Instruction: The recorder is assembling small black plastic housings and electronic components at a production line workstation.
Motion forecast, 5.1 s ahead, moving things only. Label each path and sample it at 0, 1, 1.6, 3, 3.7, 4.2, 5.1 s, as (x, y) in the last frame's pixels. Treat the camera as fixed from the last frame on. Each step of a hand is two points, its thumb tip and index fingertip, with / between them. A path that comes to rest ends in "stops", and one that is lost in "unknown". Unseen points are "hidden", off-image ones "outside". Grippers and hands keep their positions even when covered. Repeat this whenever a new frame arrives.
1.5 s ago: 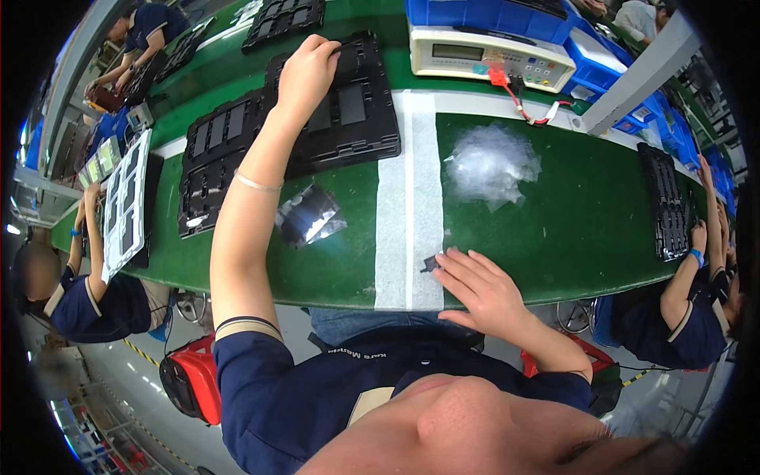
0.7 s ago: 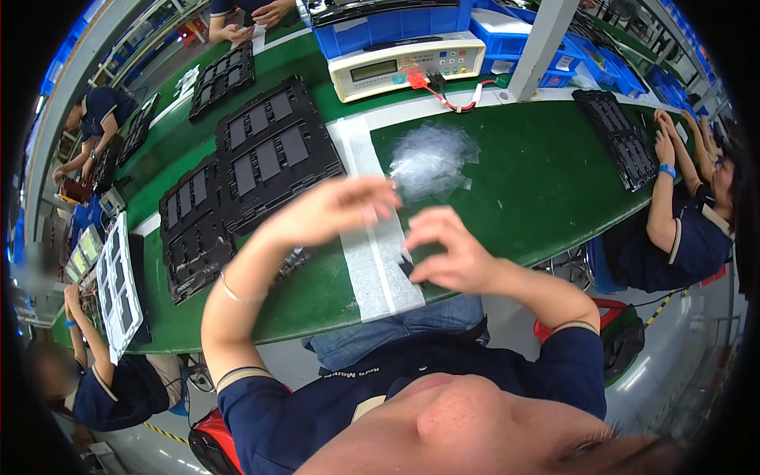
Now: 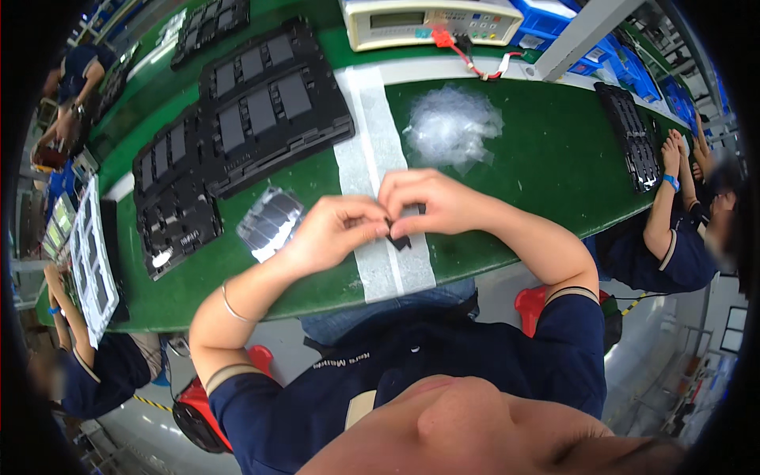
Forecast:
flat black battery: (252, 63) (252, 63) (252, 63) (255, 60) (375, 216) (381, 229) (374, 215)
small black tabbed sticker: (398, 236) (388, 221) (377, 225) (377, 225) hidden hidden hidden
left hand: (383, 228)/(386, 227) (370, 229)/(368, 231) (364, 214)/(363, 195) (267, 65)/(269, 66) (377, 234)/(394, 214) (386, 246)/(404, 235) (378, 230)/(392, 207)
right hand: (396, 242)/(401, 223) (397, 200)/(399, 200) (614, 300)/(621, 314) (415, 150)/(411, 144) (407, 174)/(355, 173) (412, 184)/(349, 169) (381, 200)/(376, 178)

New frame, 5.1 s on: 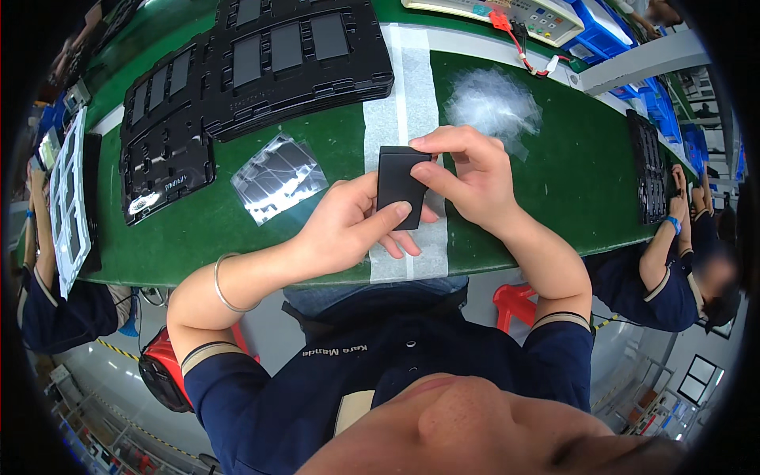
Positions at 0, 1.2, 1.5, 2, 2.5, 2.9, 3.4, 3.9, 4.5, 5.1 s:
flat black battery: (401, 186) (406, 202) (417, 172) (449, 189) (449, 208) (449, 211) (450, 212) (450, 213) (452, 214) (440, 188)
small black tabbed sticker: hidden hidden (396, 207) (406, 208) (410, 217) (412, 219) (412, 220) (413, 220) (413, 219) (408, 207)
left hand: (403, 204)/(419, 181) (398, 198)/(414, 204) (382, 209)/(392, 191) (365, 247)/(392, 211) (368, 245)/(389, 218) (372, 242)/(387, 219) (374, 243)/(387, 221) (374, 242)/(387, 221) (375, 239)/(388, 220) (382, 258)/(400, 248)
right hand: (414, 171)/(414, 146) (421, 226)/(390, 190) (438, 218)/(418, 168) (470, 225)/(457, 193) (466, 232)/(453, 200) (466, 231)/(450, 198) unknown

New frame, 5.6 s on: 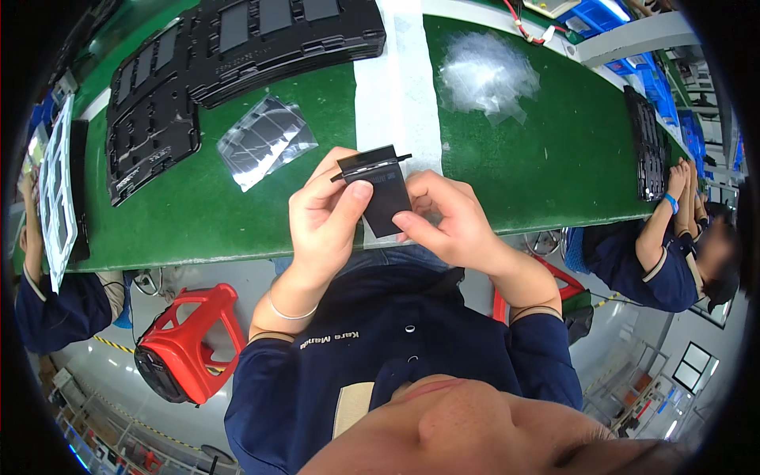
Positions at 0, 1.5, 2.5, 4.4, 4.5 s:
flat black battery: (380, 196) (424, 234) (416, 215) (326, 212) (324, 209)
small black tabbed sticker: (369, 162) hidden (403, 185) hidden hidden
left hand: (366, 182)/(379, 174) (407, 215)/(394, 211) (401, 210)/(408, 194) (351, 216)/(372, 232) (347, 213)/(370, 226)
right hand: (393, 222)/(399, 207) (417, 221)/(425, 205) (412, 210)/(426, 195) (358, 209)/(349, 165) (356, 206)/(356, 163)

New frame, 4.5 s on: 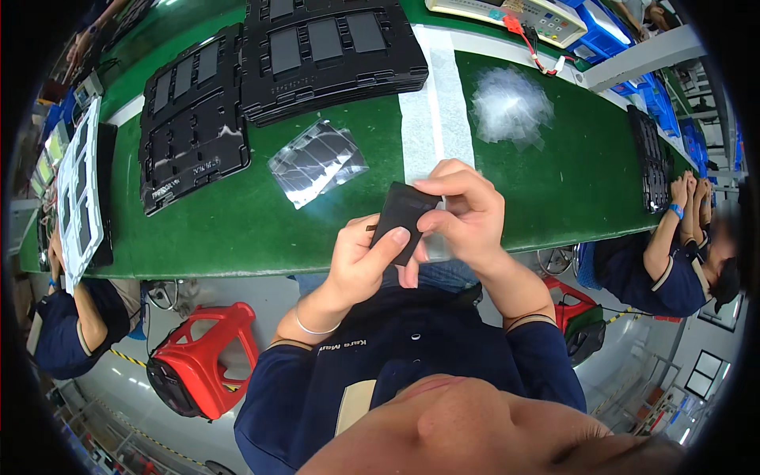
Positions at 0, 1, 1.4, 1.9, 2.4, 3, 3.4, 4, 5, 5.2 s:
flat black battery: (403, 222) (382, 212) (395, 212) (308, 37) (293, 2) outside stops
clear sheet of black tabbed stickers: hidden hidden hidden hidden hidden (299, 155) (313, 157) (304, 152) (386, 195) (382, 201)
left hand: (402, 230)/(420, 242) (382, 216)/(406, 221) (404, 214)/(415, 216) (303, 35)/(292, 33) (305, 11)/(303, 2) (307, 165)/(283, 136) (325, 154)/(331, 116) (305, 149)/(301, 134) (410, 181)/(415, 164) (405, 184)/(411, 174)
right hand: (411, 223)/(415, 186) (416, 171)/(406, 189) (399, 180)/(405, 184) (461, 128)/(463, 128) (454, 155)/(461, 152) (452, 159)/(459, 155) (449, 153)/(441, 142) (452, 146)/(443, 138) (451, 185)/(442, 183) (455, 189)/(448, 189)

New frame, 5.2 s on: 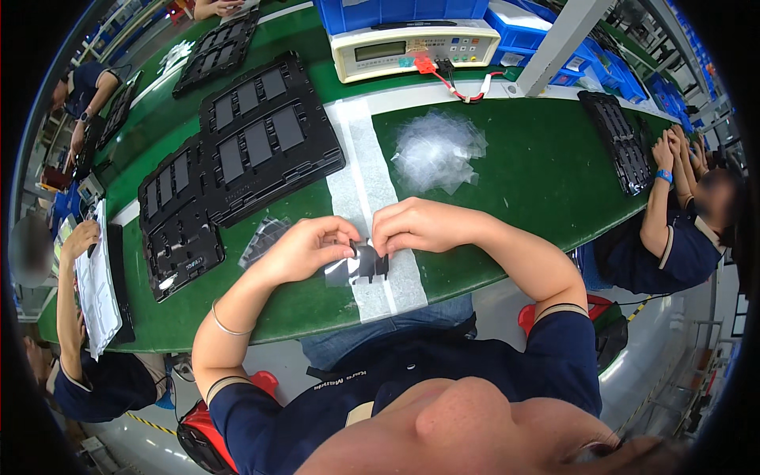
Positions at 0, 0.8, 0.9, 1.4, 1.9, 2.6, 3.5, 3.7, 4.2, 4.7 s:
flat black battery: (223, 110) (223, 111) (227, 109) (234, 102) (344, 234) (356, 257) (360, 251) (358, 242) (349, 237) (346, 248)
clear sheet of black tabbed stickers: (357, 265) (351, 249) (351, 249) (351, 249) (351, 249) (351, 249) (351, 249) hidden hidden hidden
left hand: (350, 253)/(355, 243) (229, 108)/(212, 96) (235, 112)/(212, 95) (243, 110)/(245, 110) (348, 242)/(357, 217) (363, 268)/(381, 252) (365, 258)/(376, 244) (360, 251)/(371, 232) (356, 248)/(367, 224) (360, 250)/(368, 240)
right hand: (392, 249)/(385, 250) (410, 172)/(409, 154) (407, 175)/(406, 158) (398, 187)/(395, 176) (351, 203)/(356, 204) (374, 216)/(328, 217) (355, 226)/(365, 223) (355, 226)/(356, 217) (362, 235)/(341, 185) (372, 269)/(335, 235)

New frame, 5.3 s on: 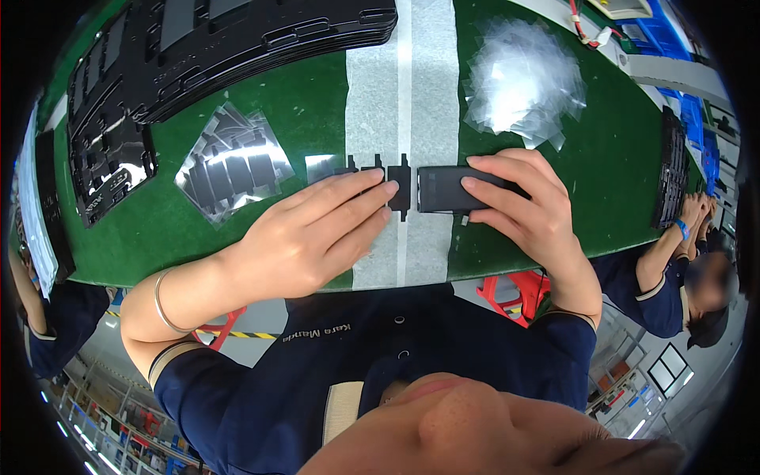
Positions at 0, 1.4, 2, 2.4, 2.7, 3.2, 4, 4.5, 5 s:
flat black battery: (467, 189) (457, 199) (459, 197) (459, 189) (448, 209) (382, 279) (393, 277) (410, 291) (420, 257)
clear sheet of black tabbed stickers: (360, 180) (361, 193) (362, 187) (365, 173) (402, 146) (387, 200) (427, 175) stops
left hand: (350, 244)/(376, 209) (358, 241)/(373, 221) (360, 235)/(374, 218) (362, 249)/(381, 232) (372, 286)/(378, 257) (374, 274)/(374, 256) (385, 282)/(382, 275) (396, 280)/(379, 295) (445, 294)/(432, 263)
right hand: (482, 216)/(476, 181) (473, 229)/(464, 188) (476, 227)/(464, 188) (473, 222)/(463, 173) (458, 224)/(464, 210) (419, 261)/(430, 253) (406, 275)/(408, 263) (399, 287)/(415, 283) (410, 255)/(428, 254)

